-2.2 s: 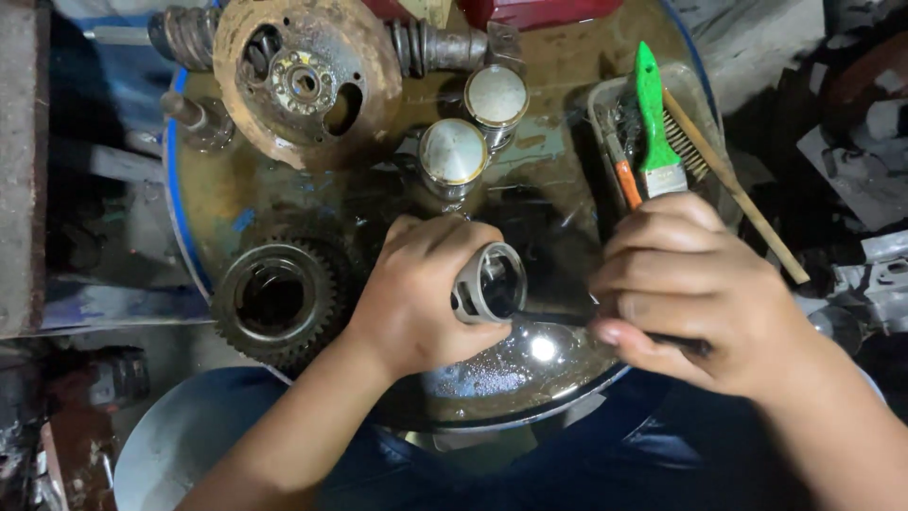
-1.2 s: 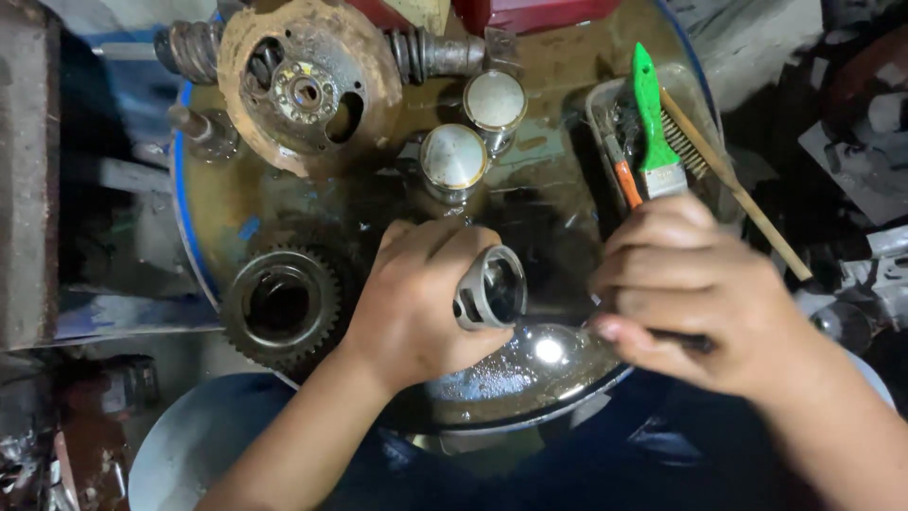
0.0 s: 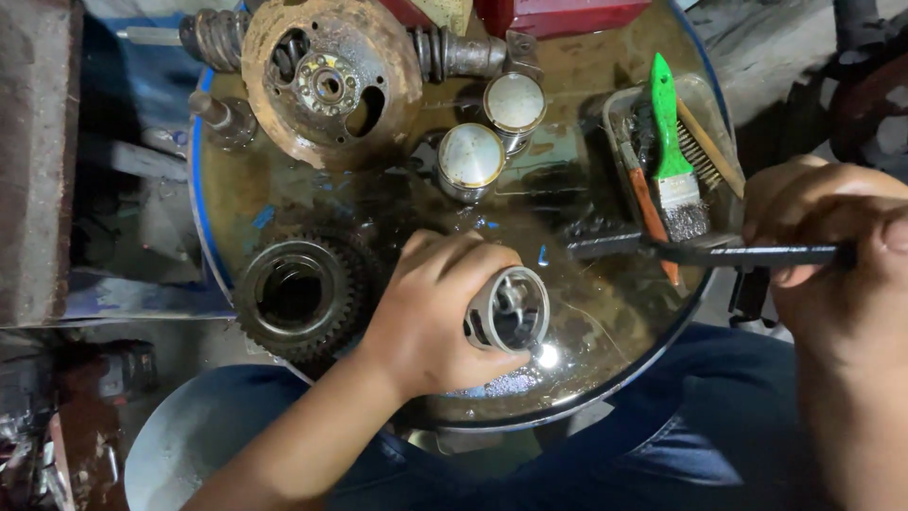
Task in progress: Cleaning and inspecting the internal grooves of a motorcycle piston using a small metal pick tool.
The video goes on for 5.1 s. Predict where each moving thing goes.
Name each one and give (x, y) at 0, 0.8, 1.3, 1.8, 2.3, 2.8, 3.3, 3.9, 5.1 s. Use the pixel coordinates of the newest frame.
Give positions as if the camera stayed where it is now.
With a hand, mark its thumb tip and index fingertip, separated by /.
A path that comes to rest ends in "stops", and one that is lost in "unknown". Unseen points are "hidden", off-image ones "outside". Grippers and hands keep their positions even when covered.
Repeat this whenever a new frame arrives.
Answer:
silver metal piston: (505, 308) (512, 320) (507, 309) (503, 297) (497, 291) (497, 293) (494, 285) (501, 293) (512, 309)
thin black cleaning brush: (738, 255) (721, 252) (715, 253) (710, 267) (661, 289) (653, 294) (643, 297) (612, 316) (615, 332)
left hand: (526, 354)/(512, 271) (524, 352)/(519, 276) (511, 326)/(510, 261) (516, 310)/(500, 250) (520, 317)/(502, 257) (504, 306)/(498, 250) (507, 325)/(485, 246) (514, 321)/(503, 263) (525, 348)/(515, 272)
right hand: (891, 232)/(795, 287) (820, 213)/(746, 282) (818, 212)/(740, 283) (846, 243)/(736, 301) (742, 265)/(703, 303) (739, 276)/(695, 306) (714, 291)/(676, 308) (630, 309)/(638, 322) (648, 319)/(650, 340)

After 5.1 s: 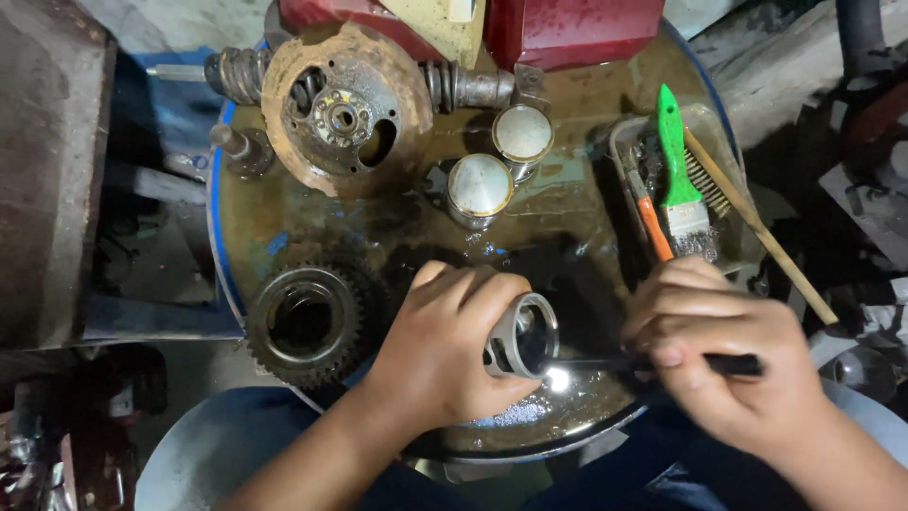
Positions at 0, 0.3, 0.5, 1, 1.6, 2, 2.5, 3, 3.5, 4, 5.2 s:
thin black cleaning brush: (624, 363) (639, 373) (620, 374) (621, 372) (646, 381) (642, 374) (629, 374) (640, 381) (619, 376) (662, 383) (630, 366)
left hand: (533, 376)/(522, 299) (537, 378)/(525, 303) (537, 376)/(523, 300) (536, 373)/(522, 292) (548, 363)/(531, 298) (533, 358)/(530, 295) (543, 355)/(525, 297) (543, 361)/(528, 302) (541, 365)/(528, 304) (546, 356)/(532, 307) (536, 352)/(523, 298)
right hand: (657, 353)/(660, 372) (684, 364)/(667, 378) (653, 372)/(655, 390) (640, 366)/(647, 386) (675, 362)/(682, 392) (666, 357)/(679, 393) (646, 369)/(655, 387) (666, 360)/(670, 394) (634, 365)/(647, 389) (709, 362)/(704, 401) (653, 356)/(648, 364)

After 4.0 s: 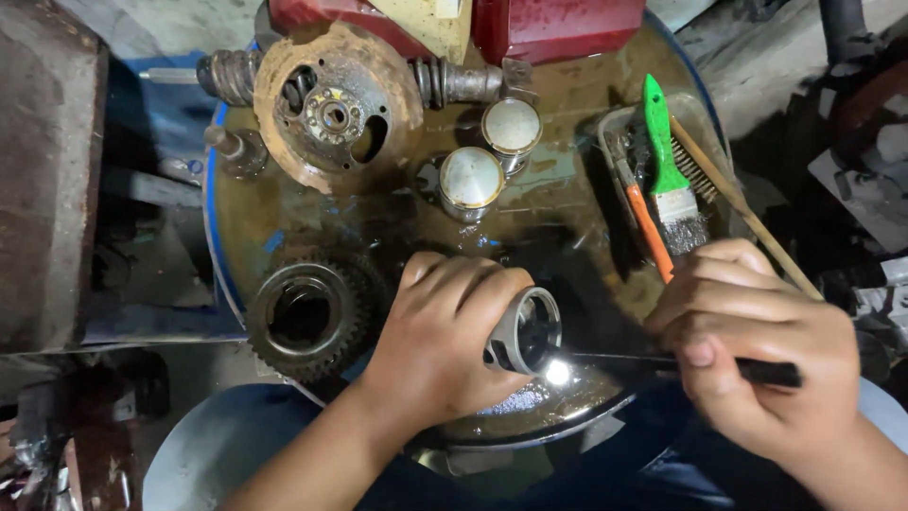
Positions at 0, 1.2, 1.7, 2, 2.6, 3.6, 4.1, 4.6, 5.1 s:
thin black cleaning brush: (650, 362) (619, 347) (610, 350) (596, 350) (624, 357) (643, 362) (598, 351) (638, 360) (604, 372)
left hand: (540, 342)/(525, 295) (530, 339)/(515, 287) (535, 343)/(518, 278) (521, 337)/(518, 274) (530, 344)/(519, 274) (536, 344)/(524, 280) (520, 351)/(520, 279) (532, 318)/(518, 280) (525, 326)/(516, 281)
right hand: (693, 338)/(692, 378) (641, 336)/(637, 344) (622, 337)/(637, 360) (617, 330)/(626, 359) (644, 341)/(643, 354) (659, 349)/(674, 358) (612, 337)/(628, 355) (661, 344)/(669, 364) (605, 380)/(632, 373)

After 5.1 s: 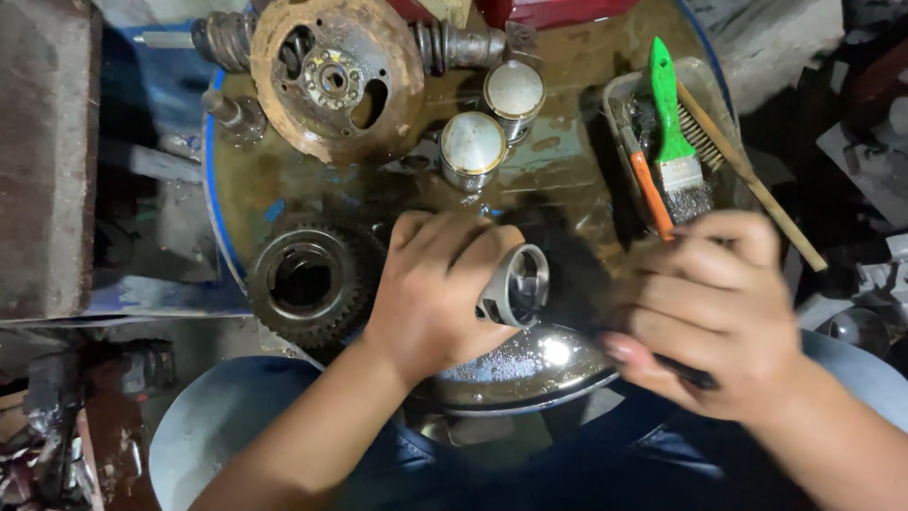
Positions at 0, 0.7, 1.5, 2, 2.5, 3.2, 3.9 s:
silver metal piston: (512, 285) (509, 283) (508, 283) (516, 289) (512, 294) (514, 299) (527, 307)
thin black cleaning brush: (603, 334) (593, 330) (631, 339) (595, 337) (610, 344) (612, 355) (631, 369)
left hand: (526, 292)/(517, 247) (522, 289)/(513, 250) (524, 294)/(511, 249) (529, 296)/(522, 253) (520, 307)/(516, 256) (520, 306)/(518, 262) (530, 320)/(532, 264)
right hand: (604, 340)/(631, 335) (588, 339)/(620, 332) (638, 345)/(665, 334) (594, 346)/(619, 339) (606, 349)/(636, 341) (613, 360)/(645, 352) (627, 369)/(662, 366)

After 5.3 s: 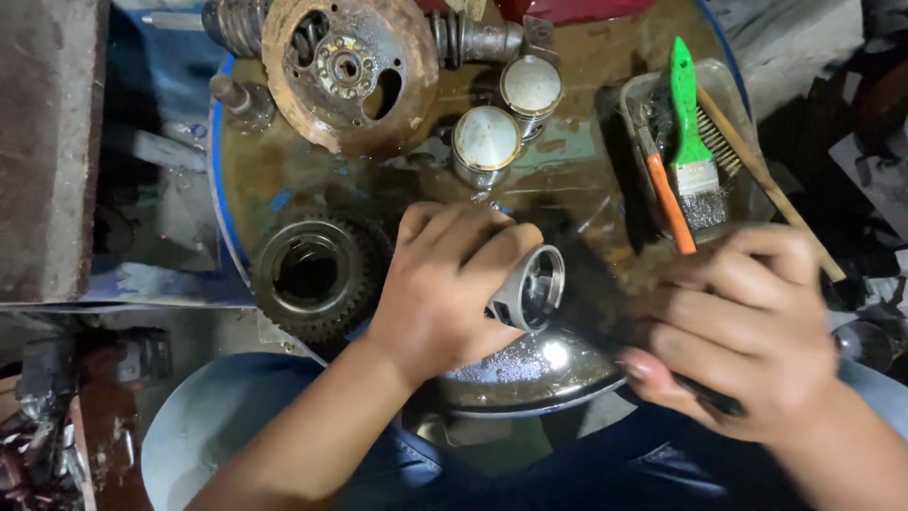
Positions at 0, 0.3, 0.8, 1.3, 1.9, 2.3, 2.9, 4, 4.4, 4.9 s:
silver metal piston: (526, 288) (531, 291) (527, 283) (537, 292) (534, 287) (528, 283) (529, 287) (509, 265) (508, 261) (522, 276)
thin black cleaning brush: (624, 355) (622, 349) (654, 358) (615, 352) (657, 354) (641, 348) (622, 344) (769, 205) (746, 219) (689, 252)
left hand: (532, 271)/(530, 250) (543, 280)/(539, 253) (536, 268)/(532, 249) (548, 288)/(546, 246) (545, 275)/(540, 251) (542, 289)/(535, 246) (541, 302)/(537, 246) (531, 292)/(522, 223) (540, 289)/(523, 238) (557, 305)/(539, 257)
right hand: (625, 352)/(658, 347) (619, 354)/(652, 349) (675, 358)/(693, 355) (613, 357)/(645, 352) (666, 350)/(695, 351) (641, 346)/(670, 345) (627, 345)/(651, 342) outside/(786, 239) (837, 192)/(773, 229) (757, 212)/(735, 252)

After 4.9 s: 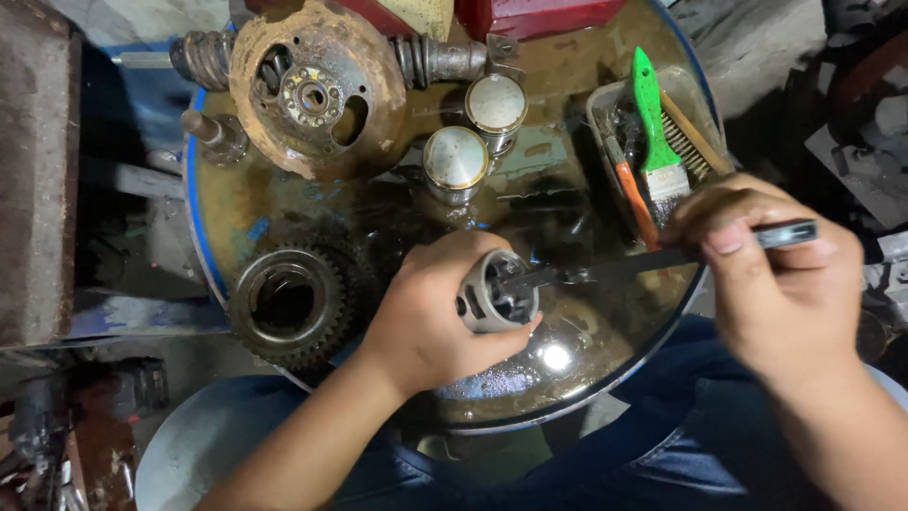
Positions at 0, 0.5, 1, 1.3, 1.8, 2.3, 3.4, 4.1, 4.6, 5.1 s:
silver metal piston: (497, 291) (519, 309) (515, 305) (521, 304) (516, 297) (516, 299) (515, 301) (514, 300) (516, 302) (527, 314)
thin black cleaning brush: (655, 260) (608, 278) (579, 287) (581, 291) (633, 262) (573, 299) (572, 302) (571, 299) (632, 297) (593, 339)
left hand: (533, 317)/(511, 272) (533, 336)/(514, 270) (545, 326)/(510, 271) (542, 325)/(518, 267) (533, 321)/(512, 258) (536, 322)/(514, 260) (532, 325)/(520, 256) (531, 318)/(519, 257) (531, 319)/(525, 259) (542, 334)/(534, 270)
right hand: (714, 219)/(700, 257) (643, 249)/(631, 278) (599, 269)/(598, 286) (605, 275)/(600, 293) (670, 230)/(648, 251) (592, 302)/(566, 298) (589, 304)/(562, 293) (589, 294)/(561, 288) (671, 275)/(631, 287) (608, 348)/(570, 334)

